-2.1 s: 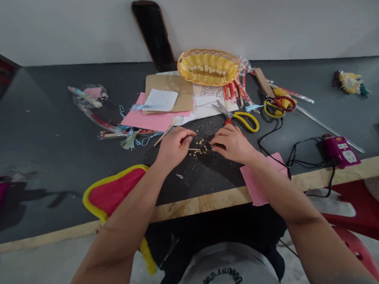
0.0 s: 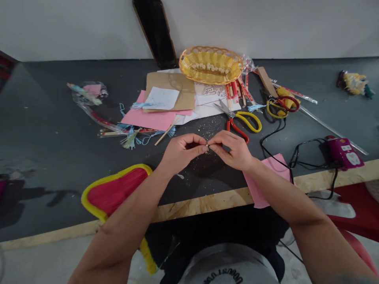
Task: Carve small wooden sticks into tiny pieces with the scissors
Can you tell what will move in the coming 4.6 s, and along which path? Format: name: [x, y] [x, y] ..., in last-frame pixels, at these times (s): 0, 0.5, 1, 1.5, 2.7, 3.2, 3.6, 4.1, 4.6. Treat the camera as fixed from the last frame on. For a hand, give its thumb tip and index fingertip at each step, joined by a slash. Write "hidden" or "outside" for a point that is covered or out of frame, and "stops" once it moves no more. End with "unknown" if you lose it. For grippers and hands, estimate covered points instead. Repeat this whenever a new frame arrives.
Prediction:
scissors with red and yellow handles: [235, 119] [235, 119] [235, 119] [235, 120] [263, 99] [216, 141] [214, 145] stops
short wooden stick: [197, 149] [197, 149] [197, 149] [197, 149] [190, 130] [193, 133] [194, 136] stops
left hand: [211, 149]/[206, 146] [208, 147]/[204, 146] [201, 139]/[196, 135] [197, 142]/[200, 140] [195, 135]/[194, 132] [200, 136]/[196, 133] [203, 137]/[197, 138] stops
right hand: [211, 146]/[209, 148] [212, 144]/[208, 145] [226, 125]/[219, 121] [245, 131]/[241, 121] [246, 121]/[263, 95] [214, 159]/[209, 131] [211, 161]/[207, 133] stops

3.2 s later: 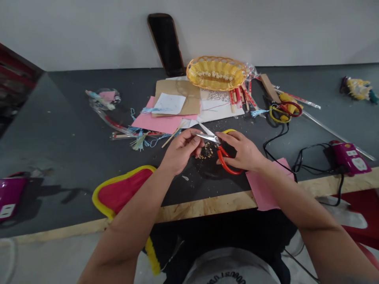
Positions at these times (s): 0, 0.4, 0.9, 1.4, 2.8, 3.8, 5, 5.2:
left hand: [205, 139]/[201, 137] [208, 140]/[202, 141] [208, 140]/[202, 141] [207, 140]/[202, 142] [208, 141]/[203, 141] [209, 141]/[204, 142] [208, 141]/[204, 142] [207, 142]/[206, 144]
right hand: [218, 161]/[214, 134] [216, 164]/[212, 137] [214, 165]/[212, 137] stops

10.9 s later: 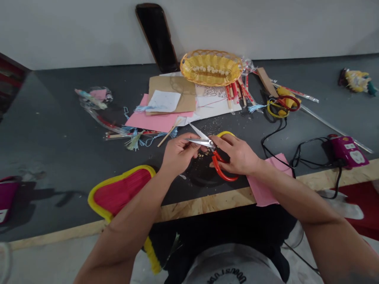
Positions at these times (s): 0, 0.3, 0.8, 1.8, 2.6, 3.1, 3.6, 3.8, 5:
scissors with red and yellow handles: [215, 148] [215, 148] [215, 147] [216, 149] [215, 149] [216, 148] [216, 151] [218, 151] [239, 125]
short wooden stick: [198, 141] [198, 142] [198, 142] [199, 143] [198, 144] [199, 143] [199, 143] [200, 143] [209, 143]
left hand: [204, 141]/[204, 145] [204, 140]/[205, 146] [206, 142]/[205, 148] [204, 142]/[206, 147] [206, 143]/[205, 151] [208, 142]/[205, 151] [207, 141]/[205, 153] [207, 142]/[206, 153] [208, 144]/[210, 143]
right hand: [210, 165]/[208, 138] [211, 167]/[207, 138] [209, 168]/[207, 137] [211, 169]/[207, 140] [211, 170]/[208, 139] [211, 169]/[208, 138] [212, 172]/[206, 142] [215, 172]/[206, 144] [225, 138]/[223, 138]

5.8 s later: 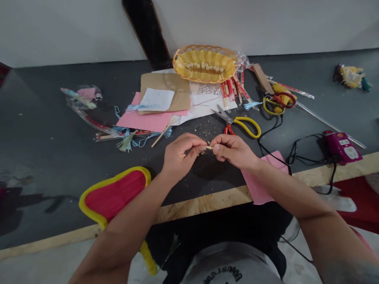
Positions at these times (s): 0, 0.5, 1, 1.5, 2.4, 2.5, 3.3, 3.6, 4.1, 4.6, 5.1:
short wooden stick: [208, 148] [196, 137] [193, 134] [192, 133] [205, 146] [205, 146] [205, 147] [204, 147] [195, 143] [193, 138] [191, 133]
left hand: [206, 145]/[207, 148] [194, 137]/[195, 138] [189, 135]/[195, 133] [191, 135]/[194, 134] [209, 150]/[204, 155] [208, 150]/[205, 154] [211, 149]/[207, 150] [211, 148]/[209, 150] [203, 145]/[201, 147] [195, 140]/[195, 136] [190, 135]/[192, 133]
right hand: [211, 147]/[211, 150] [212, 147]/[210, 151] [224, 134]/[215, 135] [210, 148]/[211, 150] [210, 146]/[208, 149] [210, 146]/[208, 149] [212, 145]/[209, 148] [213, 145]/[210, 147] [219, 135]/[220, 140] [235, 129]/[234, 125] [232, 136]/[236, 121]

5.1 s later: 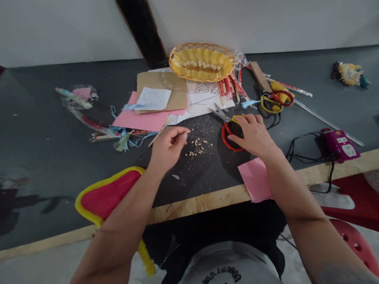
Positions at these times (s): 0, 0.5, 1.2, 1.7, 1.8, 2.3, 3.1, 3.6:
scissors with red and yellow handles: [230, 124] [230, 122] [209, 143] [210, 143] [210, 143] [219, 133] [231, 127] [232, 125]
left hand: [186, 134]/[189, 132] [187, 133]/[186, 129] [192, 139]/[189, 136] [192, 140]/[191, 138] [191, 140]/[191, 138] [194, 137]/[191, 134] [189, 132]/[188, 130] [198, 138]/[196, 134]
right hand: [230, 135]/[233, 119] [233, 130]/[234, 118] [205, 163]/[203, 134] [204, 164]/[203, 134] [205, 162]/[203, 134] [208, 150]/[211, 124] [232, 133]/[231, 118] [212, 143]/[210, 146]

